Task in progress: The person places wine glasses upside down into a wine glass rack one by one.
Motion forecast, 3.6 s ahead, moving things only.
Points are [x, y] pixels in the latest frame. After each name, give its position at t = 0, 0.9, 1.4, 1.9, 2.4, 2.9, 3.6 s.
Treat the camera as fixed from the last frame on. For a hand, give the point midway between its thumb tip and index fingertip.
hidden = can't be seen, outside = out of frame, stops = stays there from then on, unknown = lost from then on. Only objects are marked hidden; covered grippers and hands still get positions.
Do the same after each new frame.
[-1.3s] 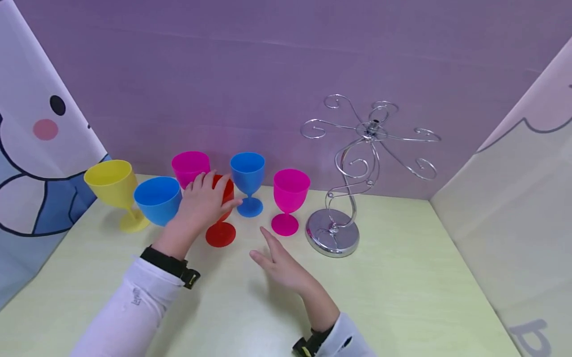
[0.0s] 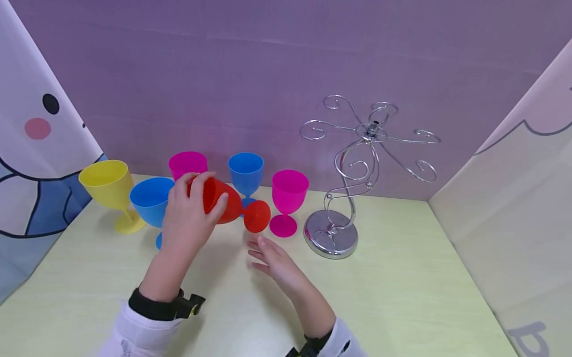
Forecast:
red plastic wine glass: [223, 203] [260, 223] [273, 227] [280, 230] [285, 232] [290, 230] [313, 215]
left hand: [220, 188] [236, 209] [245, 218] [251, 225] [253, 225] [260, 227] [234, 202]
right hand: [252, 234] [269, 221] [283, 222] [291, 221] [283, 226] [285, 226] [304, 213]

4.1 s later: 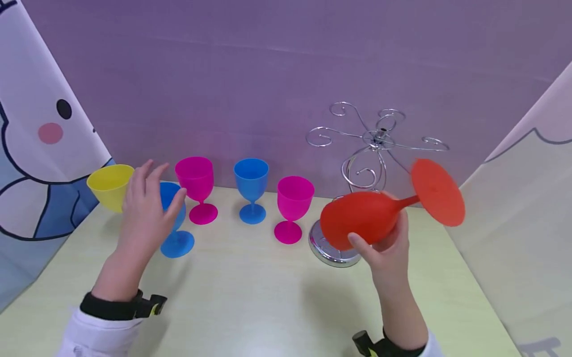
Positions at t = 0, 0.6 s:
red plastic wine glass: [372, 215] [377, 204]
right hand: [358, 212] [367, 199]

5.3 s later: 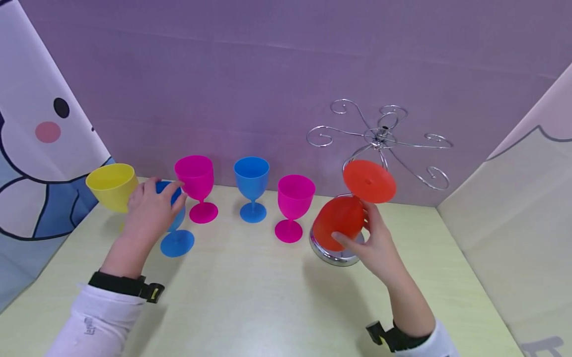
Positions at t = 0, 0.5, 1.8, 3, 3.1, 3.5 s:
right hand: [338, 212] [339, 211] [392, 206] [435, 135] [431, 138] [426, 140]

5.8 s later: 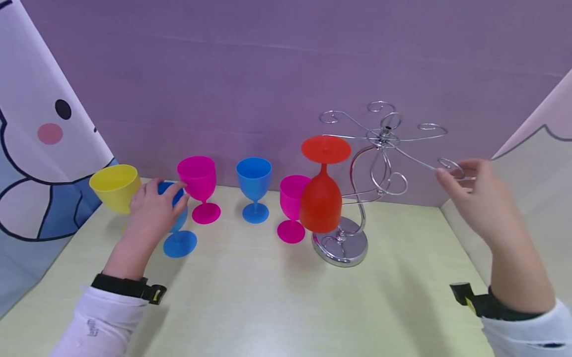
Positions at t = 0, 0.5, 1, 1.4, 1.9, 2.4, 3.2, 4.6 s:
blue plastic wine glass: [179, 216] [179, 216] [178, 214] [186, 212] [201, 218] [220, 234] [238, 248] [267, 260]
right hand: [436, 169] [438, 167] [450, 162] [448, 170] [439, 193] [372, 238] [308, 265] [311, 264]

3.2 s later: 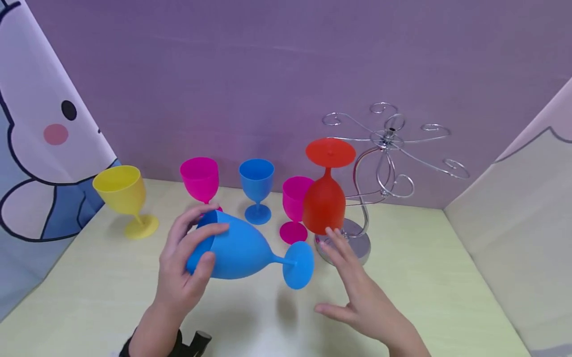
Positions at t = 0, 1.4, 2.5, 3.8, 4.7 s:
blue plastic wine glass: [240, 250] [269, 262] [299, 274] [305, 281] [308, 287]
left hand: [224, 234] [240, 217] [278, 247] [292, 259] [297, 264]
right hand: [311, 267] [314, 266] [302, 280] [301, 275] [302, 281]

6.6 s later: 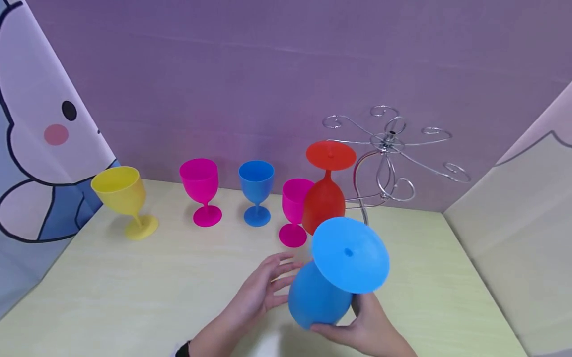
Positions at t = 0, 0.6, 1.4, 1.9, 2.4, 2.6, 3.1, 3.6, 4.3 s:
blue plastic wine glass: [325, 286] [383, 260] [420, 238] [415, 233] [397, 222] [390, 221] [380, 223] [380, 228] [382, 229]
pink plastic wine glass: [293, 206] [293, 206] [293, 206] [293, 206] [299, 212] [299, 212] [296, 213] [292, 216] [282, 218]
left hand: [284, 248] [265, 197] [302, 178] [311, 184] [314, 193] [313, 195] [308, 198] [304, 200] [294, 202]
right hand: [319, 281] [369, 256] [406, 236] [405, 227] [390, 214] [384, 214] [372, 218] [373, 224] [376, 226]

